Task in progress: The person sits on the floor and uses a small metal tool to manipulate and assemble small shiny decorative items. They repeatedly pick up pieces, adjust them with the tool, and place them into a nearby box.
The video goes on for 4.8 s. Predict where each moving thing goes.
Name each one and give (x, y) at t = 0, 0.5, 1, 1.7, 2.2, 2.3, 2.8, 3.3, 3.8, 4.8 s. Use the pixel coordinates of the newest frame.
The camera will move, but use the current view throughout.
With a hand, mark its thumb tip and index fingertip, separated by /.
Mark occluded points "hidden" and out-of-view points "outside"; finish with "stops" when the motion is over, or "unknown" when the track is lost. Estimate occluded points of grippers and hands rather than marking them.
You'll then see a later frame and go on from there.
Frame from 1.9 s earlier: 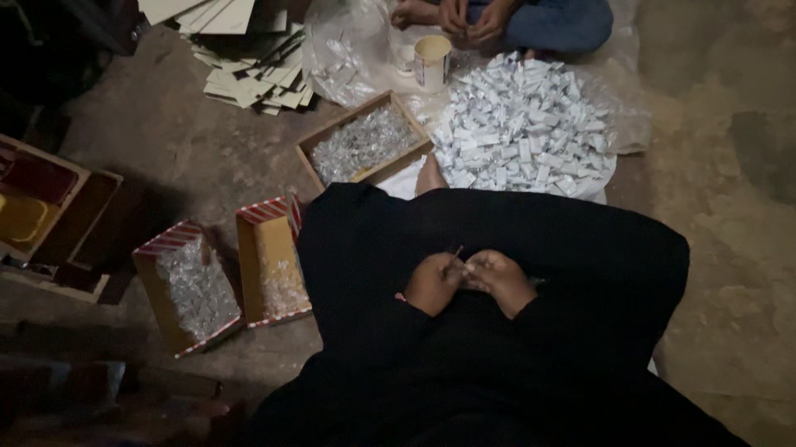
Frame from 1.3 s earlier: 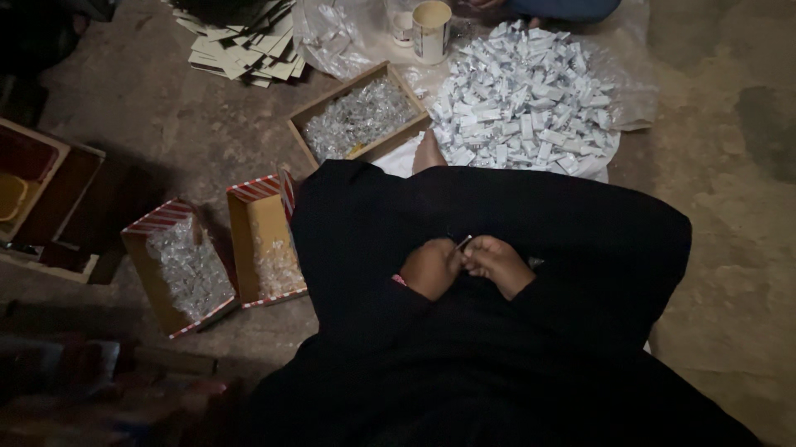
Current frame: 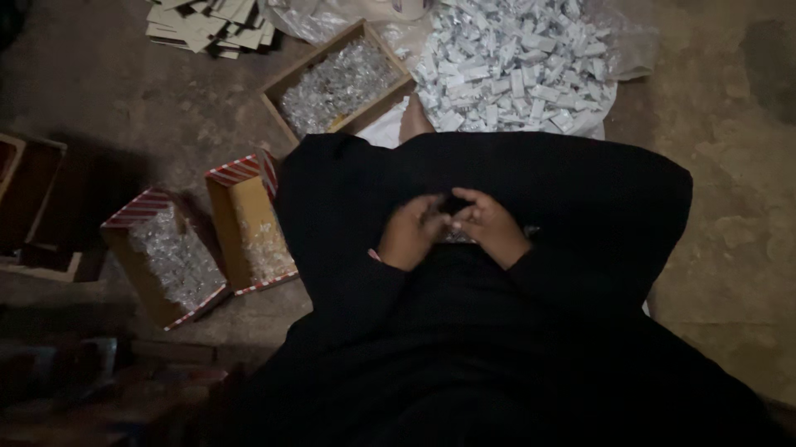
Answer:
small metal tool: (429, 223) (428, 230) (417, 229) (433, 229) (438, 221) (437, 221) (427, 227) (415, 234) (398, 216) hidden
small shiny decorative piece: hidden (441, 208) (422, 204) (447, 228) (448, 231) (447, 231) (436, 218) (423, 204) (400, 195) hidden
left hand: (444, 216)/(442, 199) (441, 207)/(441, 175) (430, 209)/(436, 191) (443, 229)/(445, 230) (445, 234)/(444, 234) (442, 232)/(443, 231) (384, 194)/(385, 205) (416, 205)/(422, 175) (396, 196)/(404, 174) (354, 190)/(346, 190)
right hand: (455, 224)/(453, 194) (450, 222)/(448, 201) (449, 219)/(451, 188) (457, 220)/(451, 203) (452, 230)/(449, 231) (452, 230)/(451, 229) (460, 231)/(452, 218) (441, 232)/(430, 205) (443, 235)/(436, 230) (453, 235)/(445, 233)

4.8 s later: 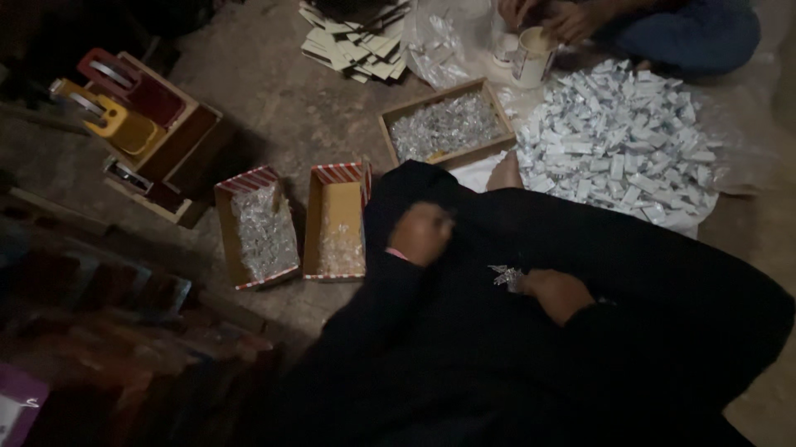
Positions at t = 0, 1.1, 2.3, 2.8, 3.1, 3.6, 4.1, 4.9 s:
small metal tool: hidden (516, 268) (529, 280) (526, 280) (528, 281) (520, 269) (500, 249) (526, 268)
small shiny decorative piece: hidden (531, 275) (533, 271) (535, 276) (533, 279) (523, 275) (511, 281) (529, 289)
left hand: (449, 221)/(441, 219) (529, 276)/(524, 273) (518, 285)/(524, 282) (515, 290)/(515, 286) (509, 289)/(520, 279) (520, 275)/(516, 273) (501, 258)/(497, 256) (525, 289)/(518, 287)
right hand: (526, 291)/(518, 287) (539, 274)/(534, 272) (538, 274)/(534, 277) (536, 275)/(533, 278) (540, 275)/(536, 279) (530, 271)/(528, 263) (510, 298)/(511, 300) (527, 293)/(522, 290)

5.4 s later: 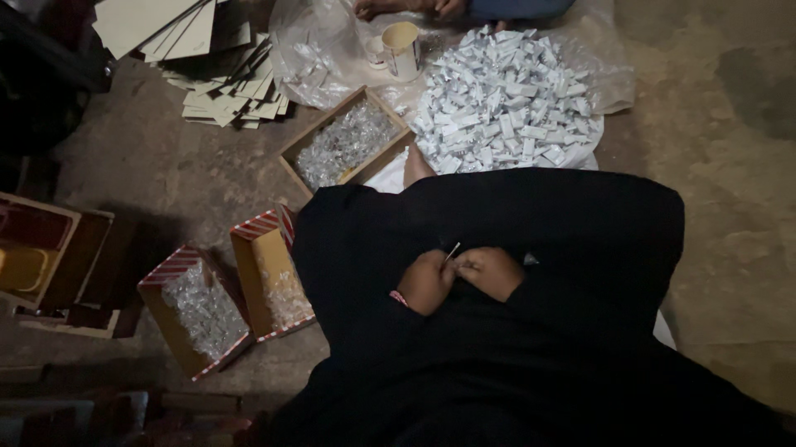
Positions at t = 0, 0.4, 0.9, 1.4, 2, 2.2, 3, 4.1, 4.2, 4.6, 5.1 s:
small metal tool: (451, 252) (458, 258) (436, 264) (436, 249) (444, 251) (447, 251) (449, 258) (445, 262) (442, 259) (424, 246) (432, 251)
left hand: (454, 264)/(448, 266) (456, 273)/(453, 276) (471, 287)/(471, 291) (449, 262)/(450, 262) (449, 260)/(448, 261) (448, 258)/(446, 259) (451, 266)/(449, 265) (445, 268)/(449, 268) (444, 269)/(449, 269) (433, 259)/(439, 258) (444, 259)/(447, 261)
right hand: (460, 269)/(455, 266) (462, 274)/(460, 273) (467, 265)/(468, 265) (463, 254)/(459, 251) (459, 255)/(451, 248) (457, 259)/(449, 257) (457, 263)/(456, 261) (453, 277)/(454, 274) (455, 277)/(455, 277) (465, 257)/(459, 256) (458, 257)/(453, 260)

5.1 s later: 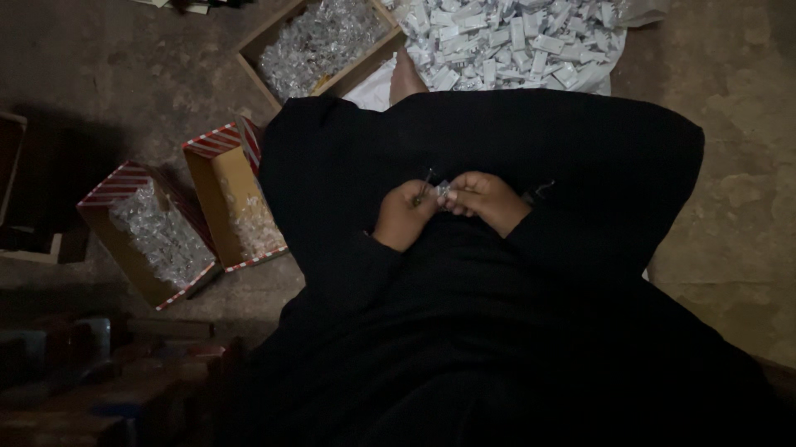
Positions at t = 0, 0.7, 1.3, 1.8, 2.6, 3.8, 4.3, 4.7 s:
small metal tool: (424, 186) (442, 203) (449, 196) (439, 197) (437, 192) (443, 197) (442, 200) (437, 206)
small shiny decorative piece: (442, 192) (449, 208) (456, 185) hidden hidden hidden hidden (461, 187)
left hand: (438, 196)/(440, 197) (445, 210)/(443, 210) (437, 205)/(441, 209) (438, 199)/(435, 204) (437, 195)/(430, 197) (441, 208)/(437, 213) (447, 210)/(442, 223) (447, 219)/(451, 219)
right hand: (452, 194)/(447, 196) (452, 209)/(451, 216) (463, 180)/(456, 184) (446, 195)/(442, 193) (446, 203)/(444, 202) (449, 212)/(448, 208) (451, 209)/(452, 206) (461, 190)/(461, 190)

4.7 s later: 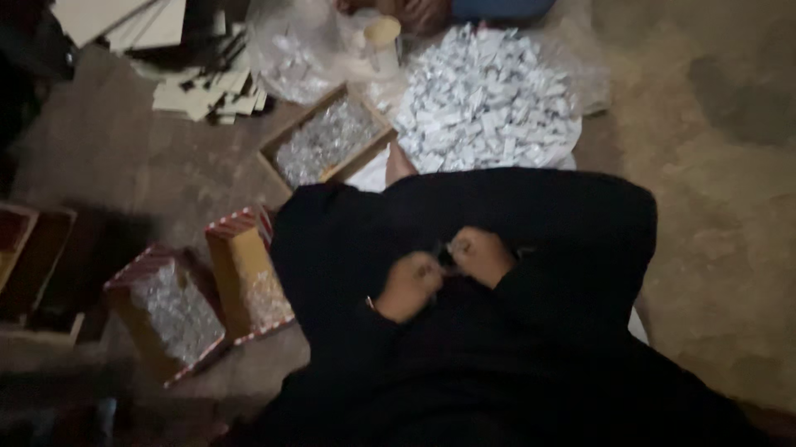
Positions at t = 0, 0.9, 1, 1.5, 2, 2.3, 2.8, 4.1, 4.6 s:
small metal tool: (429, 267) (428, 258) (429, 254) (433, 254) (434, 245) (422, 248) (427, 247) (201, 252) (266, 239)
small shiny decorative piece: (450, 250) (436, 264) (434, 262) (434, 264) (444, 255) (432, 251) (434, 257) hidden hidden
left hand: (439, 278)/(443, 278) (433, 264)/(428, 267) (433, 267)/(428, 267) (435, 269)/(429, 269) (441, 260)/(433, 257) (429, 255)/(422, 261) (431, 259)/(424, 264) (215, 249)/(213, 245) (242, 272)/(225, 268)
right hand: (451, 252)/(451, 252) (436, 261)/(435, 262) (437, 262)/(437, 263) (437, 262)/(436, 263) (448, 254)/(447, 254) (436, 246)/(430, 242) (435, 254)/(430, 255) (436, 248)/(431, 242) (451, 238)/(452, 229)

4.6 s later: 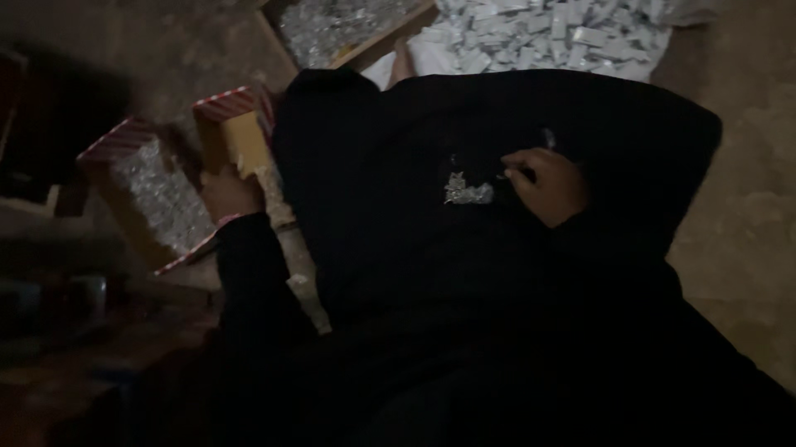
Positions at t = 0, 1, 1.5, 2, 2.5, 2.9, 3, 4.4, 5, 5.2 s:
small metal tool: (288, 142) (438, 133) (478, 164) (472, 177) (471, 183) (471, 188) (471, 187) (491, 185) (490, 176) (482, 173)
small shiny decorative piece: hidden hidden (530, 158) (493, 184) (490, 188) (489, 191) (487, 188) (504, 176) (487, 185) (481, 189)
left hand: (255, 174)/(236, 167) (430, 140)/(426, 129) (474, 175)/(467, 172) (487, 181)/(484, 186) (482, 188)/(486, 185) (483, 191)/(483, 188) (484, 195)/(483, 194) (480, 198)/(480, 196) (478, 185)/(473, 190) (473, 180)/(468, 187)
right hand: (509, 174)/(510, 163) (542, 145)/(549, 148) (541, 154)/(538, 155) (496, 187)/(490, 184) (495, 188)/(495, 187) (496, 191)/(494, 190) (493, 194)/(493, 193) (507, 174)/(503, 174) (492, 184)/(491, 188) (486, 194)/(489, 201)

